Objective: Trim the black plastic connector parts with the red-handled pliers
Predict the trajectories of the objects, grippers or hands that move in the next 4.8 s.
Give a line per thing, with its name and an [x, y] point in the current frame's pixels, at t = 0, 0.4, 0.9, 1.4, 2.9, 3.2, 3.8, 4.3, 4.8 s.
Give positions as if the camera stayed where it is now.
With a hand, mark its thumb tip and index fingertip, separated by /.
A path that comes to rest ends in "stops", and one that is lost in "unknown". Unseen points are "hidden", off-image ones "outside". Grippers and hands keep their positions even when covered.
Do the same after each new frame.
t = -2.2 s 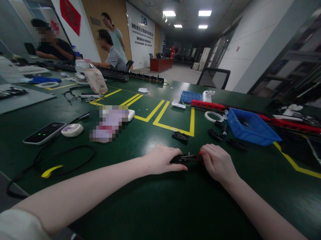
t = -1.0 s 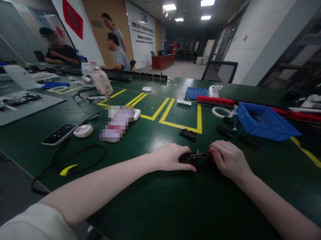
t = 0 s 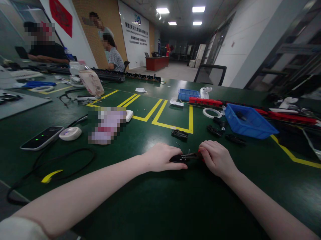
red-handled pliers: [198, 155] [198, 155] [199, 156] [206, 151] [230, 152] [221, 157] [215, 164] [217, 166] [214, 168]
left hand: [187, 169]/[178, 160] [185, 170]/[181, 157] [187, 170]/[179, 161] [185, 173]/[182, 162] [180, 176]/[188, 159] [179, 174]/[189, 160] unknown
right hand: [199, 147]/[200, 155] [200, 147]/[201, 156] [200, 148]/[201, 156] [206, 143]/[206, 151] [231, 159]/[234, 144] [222, 168]/[229, 151] [219, 172]/[223, 153] [220, 175]/[223, 156] [218, 178]/[218, 159]

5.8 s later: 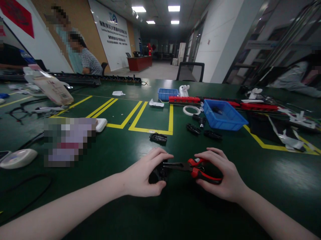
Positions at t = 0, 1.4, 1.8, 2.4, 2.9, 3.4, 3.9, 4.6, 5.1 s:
black plastic connector: [159, 173] [162, 163] stops
left hand: [162, 184]/[174, 159] [172, 175]/[176, 154] [172, 175]/[177, 154] [171, 175]/[175, 156] [172, 174]/[176, 151] [171, 174]/[175, 159] [170, 174]/[176, 155] [171, 175]/[176, 157] [172, 174]/[176, 153]

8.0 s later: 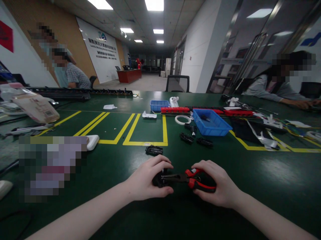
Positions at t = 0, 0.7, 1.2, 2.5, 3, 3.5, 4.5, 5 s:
red-handled pliers: [191, 179] [190, 179] [191, 180] [190, 179] [190, 179] [190, 181] [196, 170] [192, 180]
left hand: [171, 192]/[173, 171] [170, 189]/[172, 166] [172, 197]/[171, 173] [171, 192]/[171, 170] [172, 190]/[171, 168] [172, 199]/[168, 177] [175, 198]/[165, 177] [166, 185]/[167, 173]
right hand: [197, 187]/[192, 170] [196, 187]/[192, 170] [196, 189]/[192, 171] [195, 188]/[192, 171] [196, 187]/[192, 170] [195, 189]/[191, 172] [198, 177]/[198, 160] [197, 187]/[191, 167]

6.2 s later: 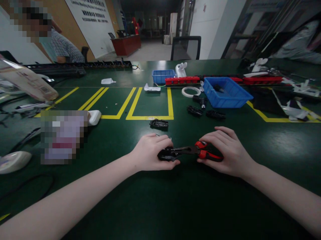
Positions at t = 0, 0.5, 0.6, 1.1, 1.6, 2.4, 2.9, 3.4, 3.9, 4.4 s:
right hand: [199, 158]/[200, 143] [199, 157]/[199, 143] [198, 158]/[199, 144] [199, 158]/[195, 140] [200, 159]/[195, 137] [201, 161]/[196, 140] stops

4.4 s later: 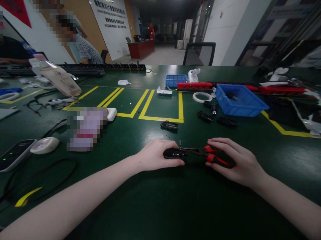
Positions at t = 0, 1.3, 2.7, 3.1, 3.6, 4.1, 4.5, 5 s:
red-handled pliers: [209, 153] [211, 155] [193, 138] [195, 140] [195, 141] stops
left hand: [185, 164]/[177, 156] [185, 166]/[180, 157] [179, 157]/[173, 151] [182, 161]/[172, 150] [181, 161]/[174, 149] [181, 161]/[176, 150] [181, 161]/[177, 156] [181, 165]/[178, 153]
right hand: [211, 162]/[208, 144] [215, 156]/[211, 146] [196, 136]/[192, 134] [193, 141]/[192, 137] [193, 142]/[193, 138] [192, 142]/[194, 141] stops

